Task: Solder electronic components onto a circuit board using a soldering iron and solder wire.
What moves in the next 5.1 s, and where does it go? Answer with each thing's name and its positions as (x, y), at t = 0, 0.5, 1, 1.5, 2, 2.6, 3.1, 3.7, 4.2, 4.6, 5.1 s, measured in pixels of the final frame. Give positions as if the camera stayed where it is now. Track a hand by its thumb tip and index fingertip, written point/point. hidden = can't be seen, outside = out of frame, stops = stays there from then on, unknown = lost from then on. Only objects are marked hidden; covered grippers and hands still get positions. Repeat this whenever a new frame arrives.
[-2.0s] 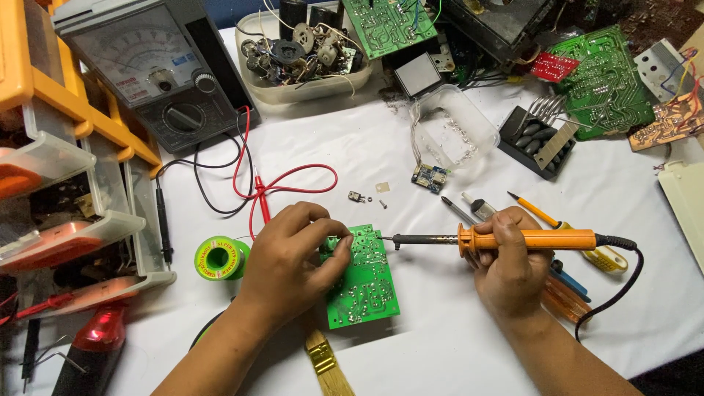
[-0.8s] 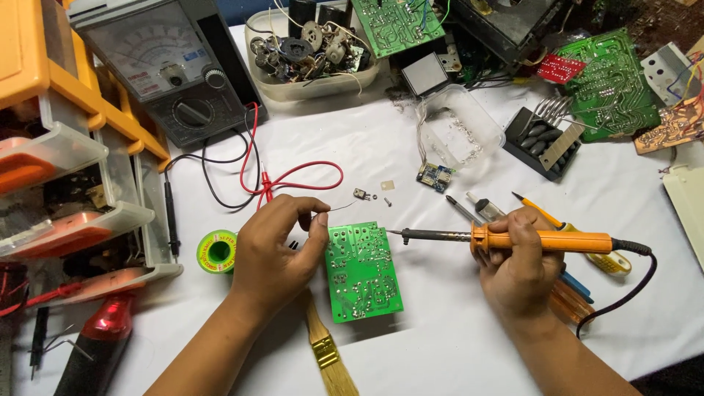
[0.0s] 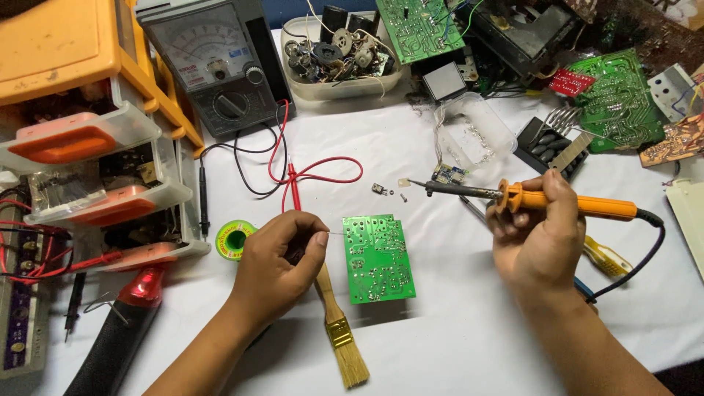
orange soldering iron: (533, 200) (497, 225) (501, 230) (496, 224) (480, 233) (473, 238) stops
thin solder wire: (339, 233) (341, 250) (341, 261) (336, 239) (345, 248) stops
left hand: (323, 238)/(322, 241) (325, 251)/(325, 253) (328, 255)/(330, 256) (320, 240)/(323, 244) (331, 248)/(331, 250) (333, 250)/(332, 253) stops
right hand: (554, 172)/(530, 192) (506, 204)/(495, 217) (510, 202)/(494, 226) (505, 201)/(489, 220) (486, 213)/(474, 234) (477, 216)/(468, 238) stops

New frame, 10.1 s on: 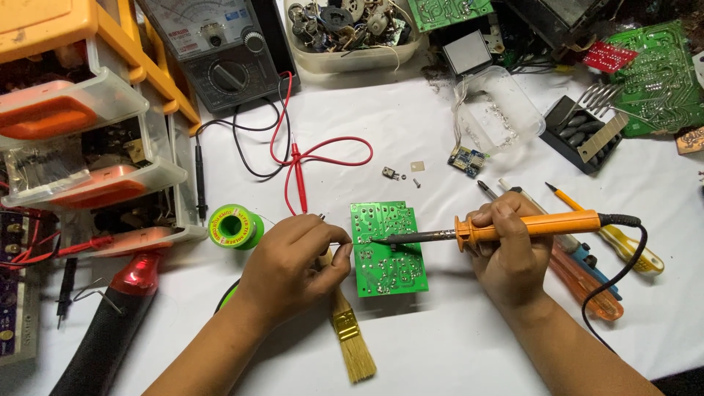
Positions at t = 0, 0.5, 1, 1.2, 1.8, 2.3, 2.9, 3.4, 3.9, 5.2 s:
orange soldering iron: (493, 230) (492, 230) (492, 229) (492, 229) (491, 229) (491, 228) (491, 229) (491, 230) (492, 229) (520, 210)
thin solder wire: (360, 242) (359, 242) (359, 242) (360, 243) (361, 242) (355, 234) (351, 232) (350, 231) (350, 230) (338, 214)
left hand: (345, 243)/(347, 243) (346, 242)/(348, 242) (348, 242)/(348, 240) (348, 243)/(348, 241) (349, 242)/(350, 240) (342, 237)/(344, 231) (334, 238)/(338, 235) (335, 235)/(337, 232) (334, 235)/(337, 232) (318, 223)/(324, 222)
right hand: (500, 205)/(485, 229) (500, 206)/(484, 230) (501, 207)/(487, 227) (500, 207)/(484, 231) (498, 204)/(484, 228) (498, 202)/(483, 226) (500, 204)/(484, 227) (499, 206)/(483, 229) (500, 205)/(484, 228) (534, 189)/(511, 210)

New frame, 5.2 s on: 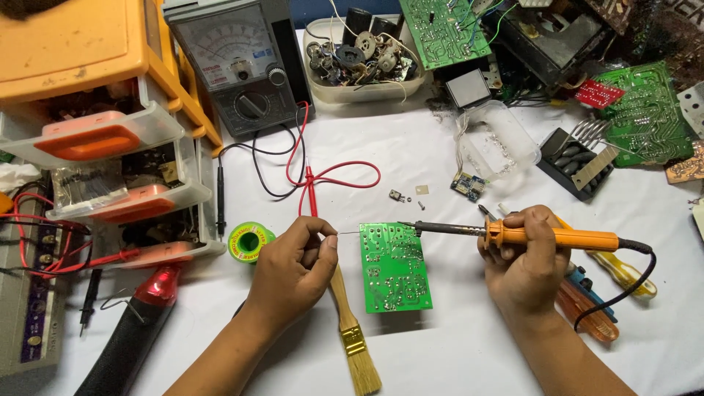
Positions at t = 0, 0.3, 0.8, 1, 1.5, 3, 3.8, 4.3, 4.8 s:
orange soldering iron: (517, 234) (518, 232) (518, 222) (520, 229) (531, 220) (496, 244) (479, 245) stops
thin solder wire: (349, 233) (351, 232) (354, 241) (355, 242) (355, 243) (354, 256) stops
left hand: (330, 242)/(335, 241) (336, 241)/(335, 240) (338, 246)/(338, 247) (340, 249)/(338, 247) (336, 249)/(335, 251) (335, 263)/(330, 266) (341, 264)/(333, 269) stops
right hand: (529, 215)/(509, 234) (529, 211)/(514, 226) (531, 204)/(513, 217) (535, 211)/(517, 222) (554, 194)/(530, 212) (505, 226)/(501, 240) (486, 226)/(478, 243) stops

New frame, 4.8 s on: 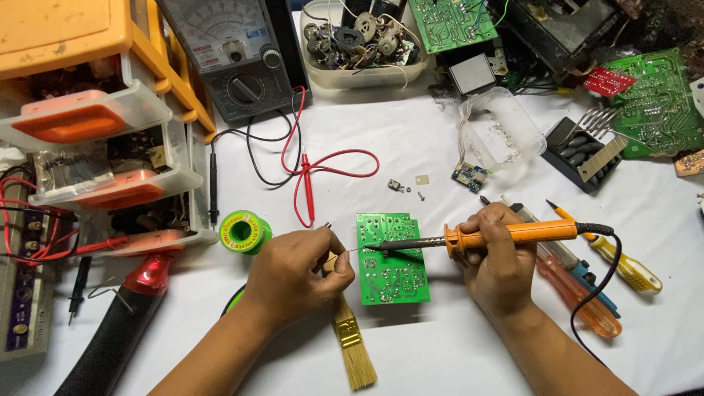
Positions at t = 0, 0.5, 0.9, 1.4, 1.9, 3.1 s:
thin solder wire: (355, 250) (356, 249) (357, 249) (354, 242) (347, 239) (352, 236)
left hand: (340, 255)/(331, 259) (344, 251)/(341, 254) (346, 252)/(343, 254) (341, 244)/(339, 246) (334, 244)/(333, 245) (338, 241)/(337, 240)

